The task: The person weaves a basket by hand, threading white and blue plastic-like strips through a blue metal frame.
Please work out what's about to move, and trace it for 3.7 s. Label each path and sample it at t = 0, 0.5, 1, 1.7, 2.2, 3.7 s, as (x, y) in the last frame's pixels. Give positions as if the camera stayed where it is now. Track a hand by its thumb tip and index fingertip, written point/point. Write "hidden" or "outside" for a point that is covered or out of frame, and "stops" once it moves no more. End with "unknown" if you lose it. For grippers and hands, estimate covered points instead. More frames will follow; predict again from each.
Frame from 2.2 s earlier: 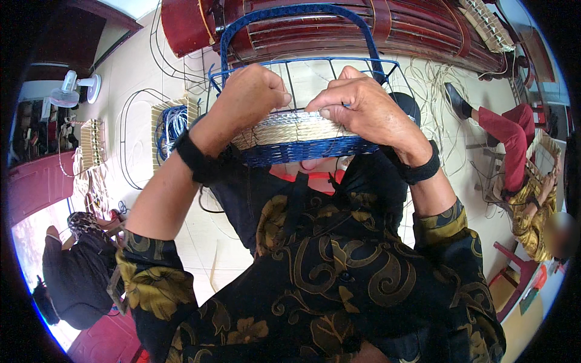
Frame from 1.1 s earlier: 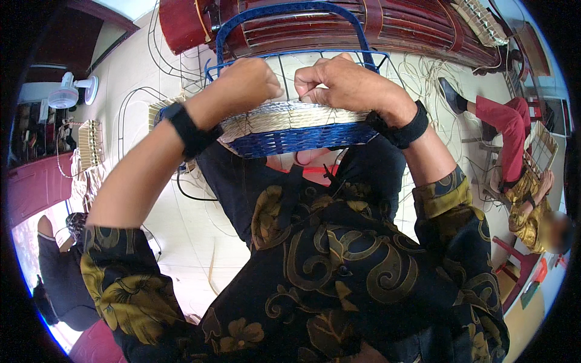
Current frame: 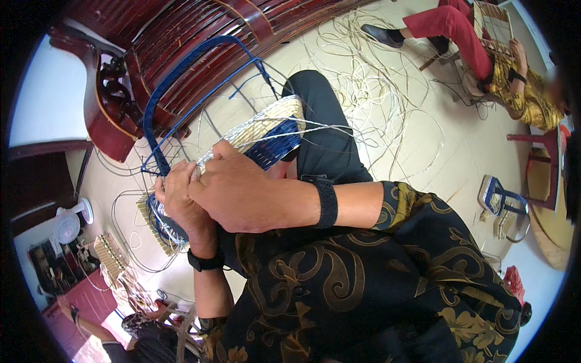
blue wire-frame woven basket: (238, 143) (251, 161) (251, 143) (238, 145) (245, 153) (256, 176)
pair of twisted silver-white strands: (304, 127) (281, 154) (292, 151) (344, 137) (370, 146) (332, 179)
left hand: (203, 166)/(201, 158) (238, 145)/(236, 139) (207, 162)/(204, 155) (194, 169)/(189, 161) (206, 169)/(203, 162) (297, 277)/(292, 244)
right hand: (216, 197)/(212, 189) (277, 158)/(276, 152) (330, 158)/(331, 140) (451, 122)/(451, 110) (522, 110)/(524, 104) unknown

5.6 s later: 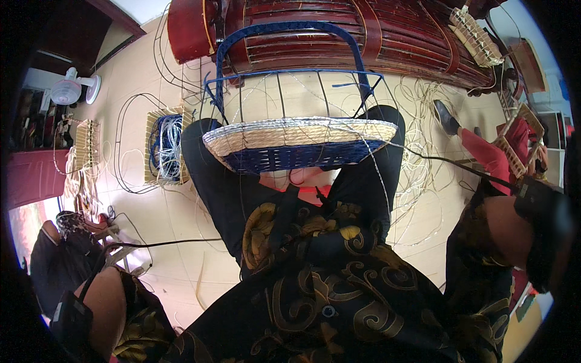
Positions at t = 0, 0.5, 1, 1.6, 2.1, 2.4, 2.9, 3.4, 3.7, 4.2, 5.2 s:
blue wire-frame woven basket: (300, 134) (300, 134) (300, 134) (304, 147) (306, 148) (298, 148) (283, 143) (267, 132) (257, 120) (248, 115) (244, 113)
pair of twisted silver-white strands: (374, 163) (374, 163) (374, 163) (374, 163) (374, 163) (374, 163) (374, 163) (370, 170) (365, 169) (401, 169) (410, 197)

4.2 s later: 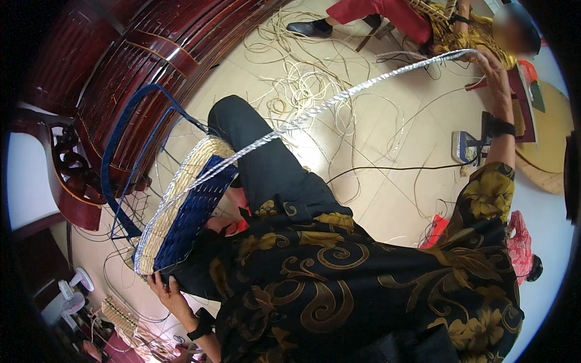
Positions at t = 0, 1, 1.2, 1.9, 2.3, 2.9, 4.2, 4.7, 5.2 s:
blue wire-frame woven basket: (179, 200) (174, 203) (173, 205) (171, 205) (170, 205) hidden (202, 206) (211, 195) (220, 185)
pair of twisted silver-white strands: (313, 113) (356, 115) (362, 116) (355, 114) (359, 123) (352, 118) (327, 106) (245, 178) (245, 178)

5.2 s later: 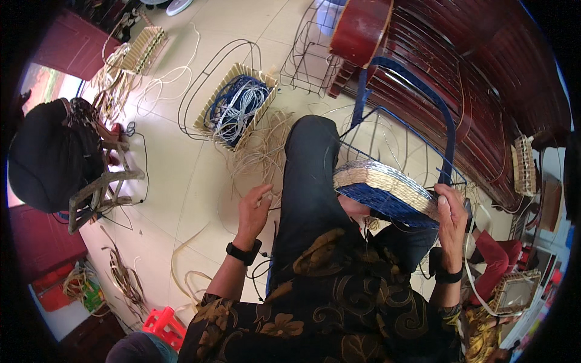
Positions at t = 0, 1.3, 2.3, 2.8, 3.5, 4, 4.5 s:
blue wire-frame woven basket: (389, 186) (391, 181) (391, 181) (391, 181) (391, 181) (382, 172) (388, 173)
thin binding thread: (272, 195) (367, 218) (410, 239) (389, 210) (435, 188) (414, 164) (415, 163)
left hand: (275, 190)/(276, 177) (347, 214)/(367, 191) (309, 207)/(324, 194) (290, 149)/(300, 142) (381, 201)/(386, 199) (413, 170)/(419, 172) (410, 168)/(411, 166)
right hand: (444, 193)/(442, 183) (393, 225)/(397, 212) (498, 282)/(487, 283) (454, 228)/(450, 222) (441, 186)/(442, 187) (418, 158)/(425, 154) (427, 153)/(433, 147)

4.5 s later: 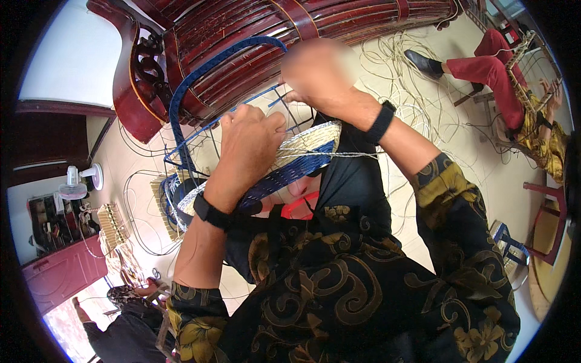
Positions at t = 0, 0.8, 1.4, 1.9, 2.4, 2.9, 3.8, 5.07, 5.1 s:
blue wire-frame woven basket: (265, 159) (266, 159) (257, 162) (257, 162) (257, 162) (253, 159) (258, 162) (269, 165) (270, 165)
pair of twisted silver-white strands: (340, 154) (338, 154) (336, 200) (320, 228) (334, 171) (332, 167) (332, 167) (309, 154) (310, 154)
thin binding thread: (290, 113) (353, 94) (385, 110) (332, 129) (314, 102) (314, 100) (330, 118) (295, 147) (295, 147)
left hand: (285, 126)/(285, 123) (285, 150)/(293, 126) (300, 200)/(297, 194) (299, 221)/(289, 219) (299, 169)/(300, 160) (309, 112)/(322, 108) (228, 143)/(219, 108) (295, 155)/(291, 133) (295, 154)/(291, 136)
right hand: (295, 90)/(294, 79) (457, 34)/(457, 52) (444, 69)/(449, 75) (357, 117)/(356, 124) (320, 100)/(323, 92) (317, 94)/(311, 83) (482, 69)/(474, 72) (324, 138)/(327, 134) (324, 137)/(327, 133)

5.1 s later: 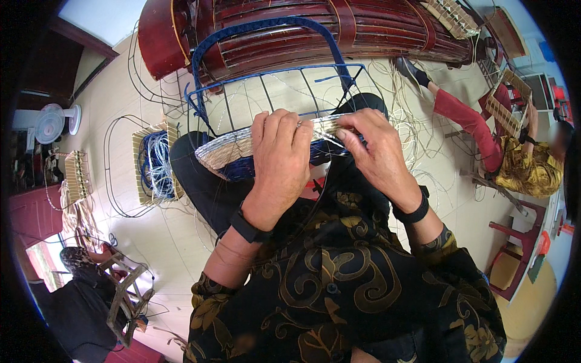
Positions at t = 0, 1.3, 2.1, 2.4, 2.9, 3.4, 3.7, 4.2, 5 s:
blue wire-frame woven basket: (286, 138) (290, 130) (289, 133) (289, 133) (291, 130) (291, 129) (291, 127) (280, 133) (287, 132)
pair of twisted silver-white strands: (329, 138) (351, 134) stops
thin binding thread: (313, 127) (305, 92) (265, 101) (264, 121) (293, 111) (280, 95) (280, 86) (263, 110) (269, 82)
left hand: (310, 135)/(314, 115) (296, 104)/(303, 102) (215, 100)/(212, 79) (241, 122)/(245, 108) (274, 109)/(283, 96) (266, 104)/(281, 90) (271, 105)/(273, 99) (228, 97)/(220, 69) (233, 136)/(232, 130)
right hand: (348, 125)/(350, 122) (312, 69)/(314, 64) (484, 68)/(474, 57) (509, 82)/(513, 66) (331, 100)/(330, 95) (289, 81)/(298, 77) (293, 68)/(297, 62) (330, 116)/(316, 124) (305, 89)/(295, 85)

